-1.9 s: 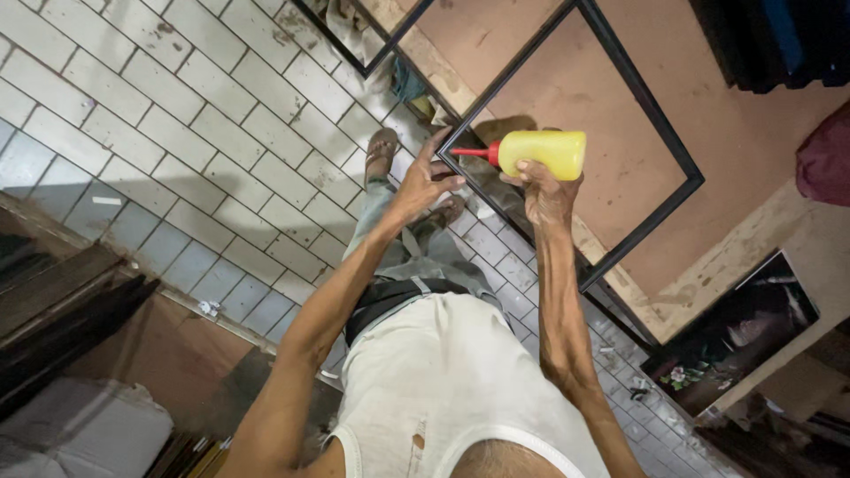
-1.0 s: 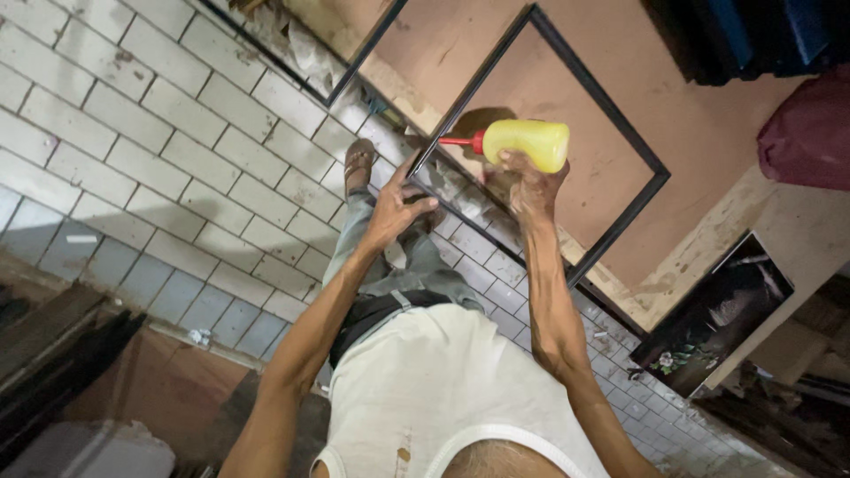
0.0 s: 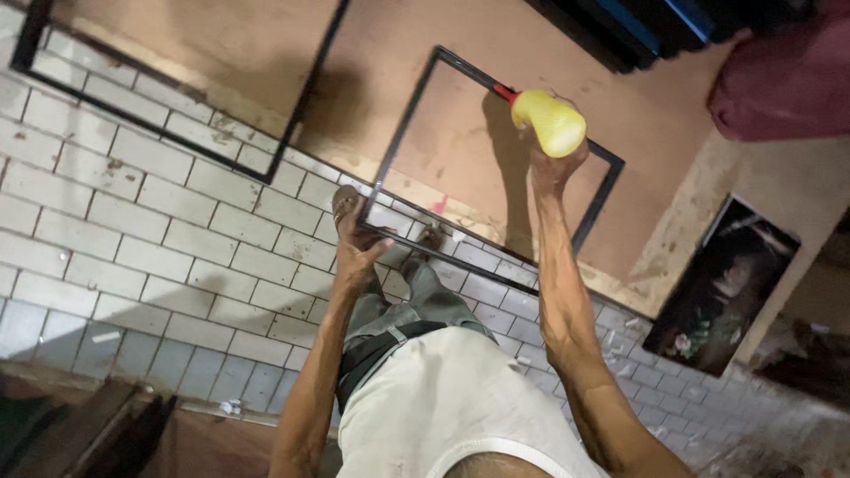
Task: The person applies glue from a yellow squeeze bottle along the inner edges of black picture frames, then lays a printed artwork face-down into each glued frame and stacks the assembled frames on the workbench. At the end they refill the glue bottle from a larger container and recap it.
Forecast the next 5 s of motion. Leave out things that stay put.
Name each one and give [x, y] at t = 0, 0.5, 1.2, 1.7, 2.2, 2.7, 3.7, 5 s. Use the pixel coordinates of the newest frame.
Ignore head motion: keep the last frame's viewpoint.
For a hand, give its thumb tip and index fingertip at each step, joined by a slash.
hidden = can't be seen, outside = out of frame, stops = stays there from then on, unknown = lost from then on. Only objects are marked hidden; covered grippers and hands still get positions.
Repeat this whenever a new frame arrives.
yellow glue bottle with red nozzle: [546, 121] [672, 192] [560, 318] [586, 244] [552, 320] [460, 203] [605, 273] [681, 208]
black picture frame: [487, 173] [500, 177] [502, 178] [504, 170] [501, 174] [498, 177] [490, 170] [513, 174]
left hand: [391, 243]/[369, 205] [373, 232]/[373, 219] [380, 229]/[377, 214] [382, 225]/[380, 209] [387, 225]/[381, 211] [370, 206]/[388, 196] [313, 201]/[364, 197] [590, 320]/[586, 305]
right hand: [531, 117]/[557, 102] [645, 179]/[667, 176] [542, 312]/[559, 296] [575, 237]/[588, 219] [541, 314]/[553, 289] [453, 219]/[456, 179] [584, 273]/[591, 261] [747, 276]/[757, 273]

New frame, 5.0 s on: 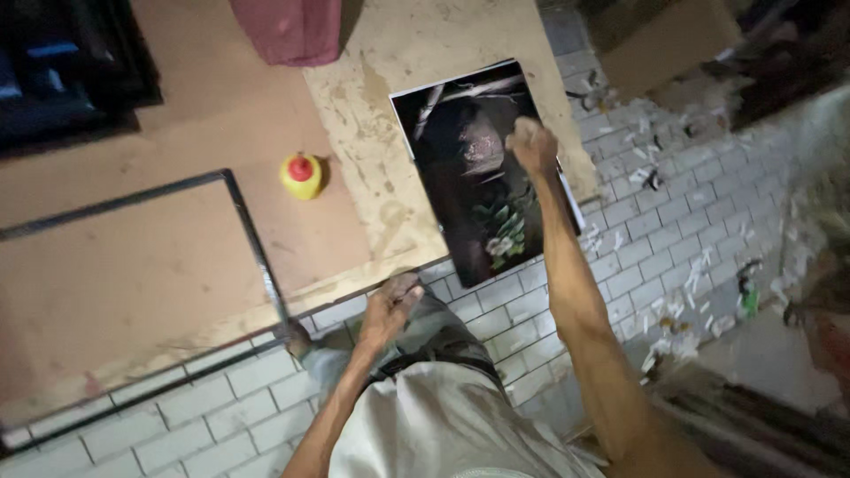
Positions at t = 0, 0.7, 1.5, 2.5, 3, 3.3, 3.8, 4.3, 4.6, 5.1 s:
black picture frame: [126, 316] [126, 316] [126, 316] [126, 316] [126, 316] [126, 316] [126, 316] [126, 316] [110, 301] [104, 307]
dark print with pink flowers: [486, 173] [483, 166] [480, 165] [519, 158] [285, 195] [168, 332] [133, 294] stops
left hand: [417, 292]/[413, 278] [446, 264]/[438, 278] [420, 254]/[409, 253] [398, 266]/[397, 257] [188, 371]/[191, 359] [73, 453]/[76, 435] [42, 379]/[6, 357] [51, 370]/[19, 351] [51, 359]/[20, 350] outside
right hand: [501, 127]/[509, 115] [385, 127]/[378, 94] [371, 122]/[377, 88] [441, 81]/[435, 68] unknown

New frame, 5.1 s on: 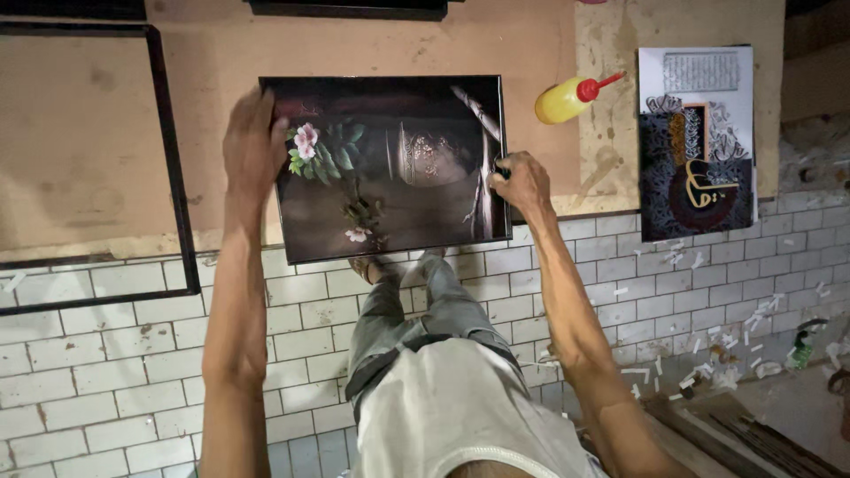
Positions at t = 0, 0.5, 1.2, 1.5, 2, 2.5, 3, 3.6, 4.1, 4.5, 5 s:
black picture frame: [388, 167] [390, 171] [400, 190] [398, 197] [387, 204] outside outside outside outside outside hidden
black picture frame: [77, 165] [77, 165] [77, 165] [77, 165] [77, 165] [77, 165] [77, 165] [77, 165] [77, 165] [59, 166] [228, 213]
dark print with pink flowers: [388, 167] [390, 171] [404, 193] [401, 203] [385, 207] outside outside outside outside outside hidden
left hand: [284, 123]/[269, 100] [294, 104]/[287, 80] [314, 290]/[313, 278] [308, 280]/[302, 271] [295, 236]/[287, 237] outside unknown
right hand: [491, 177]/[500, 155] [484, 152]/[501, 110] [505, 221]/[502, 224] [498, 225]/[498, 218] [510, 237]/[507, 236] [592, 110]/[591, 113] outside outside outside [507, 155]/[500, 159] [596, 126]/[553, 116]

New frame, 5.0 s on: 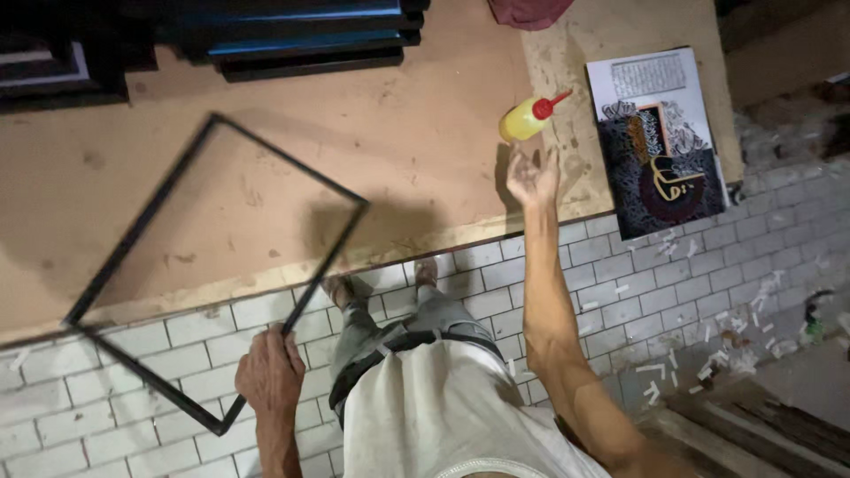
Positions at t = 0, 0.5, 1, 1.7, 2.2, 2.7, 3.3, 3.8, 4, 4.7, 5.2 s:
yellow glue bottle with red nozzle: [527, 118] [578, 108] [667, 178] [336, 232] [330, 254] [333, 255] [313, 141] [329, 148] [406, 131] [481, 162] [518, 282]
black picture frame: [216, 266] [321, 280] [388, 219] [370, 207] [369, 209] [371, 209] [379, 208] [376, 204] [377, 203] [388, 209] [384, 212]
left hand: [283, 332]/[275, 324] [259, 269]/[262, 254] [340, 169]/[320, 146] [341, 277]/[322, 264] [351, 292]/[324, 272] [355, 293]/[330, 274] [361, 300]/[337, 282] [352, 301]/[343, 297] [345, 306]/[333, 294] [338, 315]/[328, 313] [343, 315]/[333, 311]
right hand: [558, 137]/[517, 133] [580, 103]/[551, 91] [641, 187]/[651, 154] [359, 228]/[350, 198] [351, 251]/[342, 230] [352, 257]/[344, 234] [329, 145]/[324, 126] [330, 154]/[331, 123] [399, 138]/[408, 110] [477, 167]/[478, 143] [517, 281]/[512, 259]

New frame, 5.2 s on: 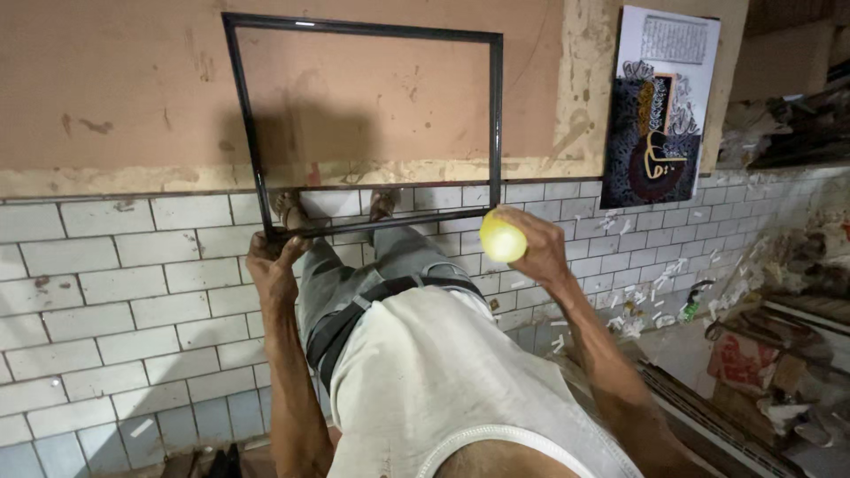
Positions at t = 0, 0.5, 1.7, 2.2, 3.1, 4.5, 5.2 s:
yellow glue bottle with red nozzle: [502, 236] [339, 174] [541, 97] [547, 36] [528, 19] stops
black picture frame: [372, 126] [374, 117] [365, 99] [322, 77] stops
Arabic calligraphy print: [660, 109] [660, 109] [660, 109] [660, 109] [632, 114] [446, 207] [296, 214]
left hand: [298, 237]/[286, 231] [278, 226]/[279, 206] [244, 188]/[235, 178] [214, 181]/[205, 180] [566, 176]/[557, 145] [366, 343]/[363, 324] [240, 335]/[219, 331]
right hand: [497, 234]/[499, 211] [350, 196]/[333, 161] [547, 85]/[526, 76] [563, 21]/[526, 5] [572, 13]/outside [495, 21]/[482, 9] unknown

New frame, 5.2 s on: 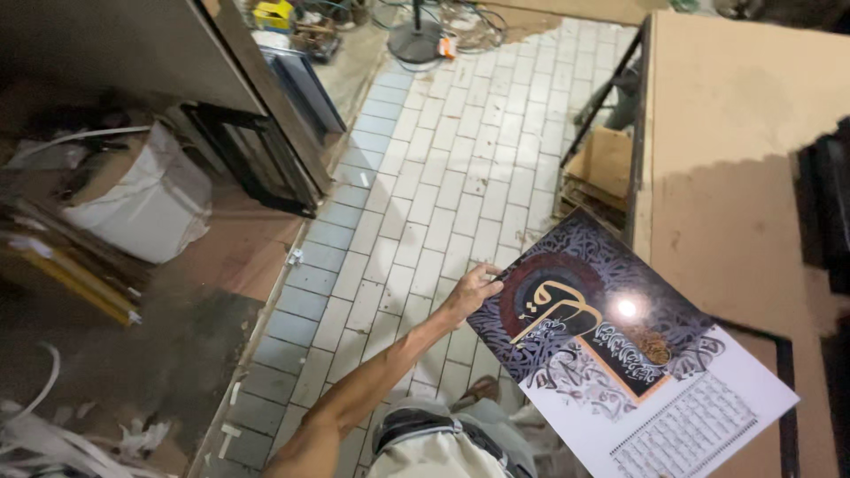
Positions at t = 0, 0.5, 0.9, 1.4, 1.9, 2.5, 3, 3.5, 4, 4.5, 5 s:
black picture frame: [737, 392] [737, 392] [737, 392] [737, 392] [710, 430] [719, 443] [706, 441] [697, 437] outside outside outside
Arabic calligraphy print: [627, 358] [665, 349] [701, 409] [683, 401] [703, 431] [709, 446] [699, 444] [691, 440] outside outside outside
left hand: [500, 285]/[503, 274] [548, 266]/[549, 256] [613, 287]/[619, 281] [642, 305]/[654, 287] [664, 343]/[676, 320] [656, 348]/[690, 330] [625, 324]/[637, 312] [620, 315]/[618, 317] [809, 272]/[835, 272] outside outside

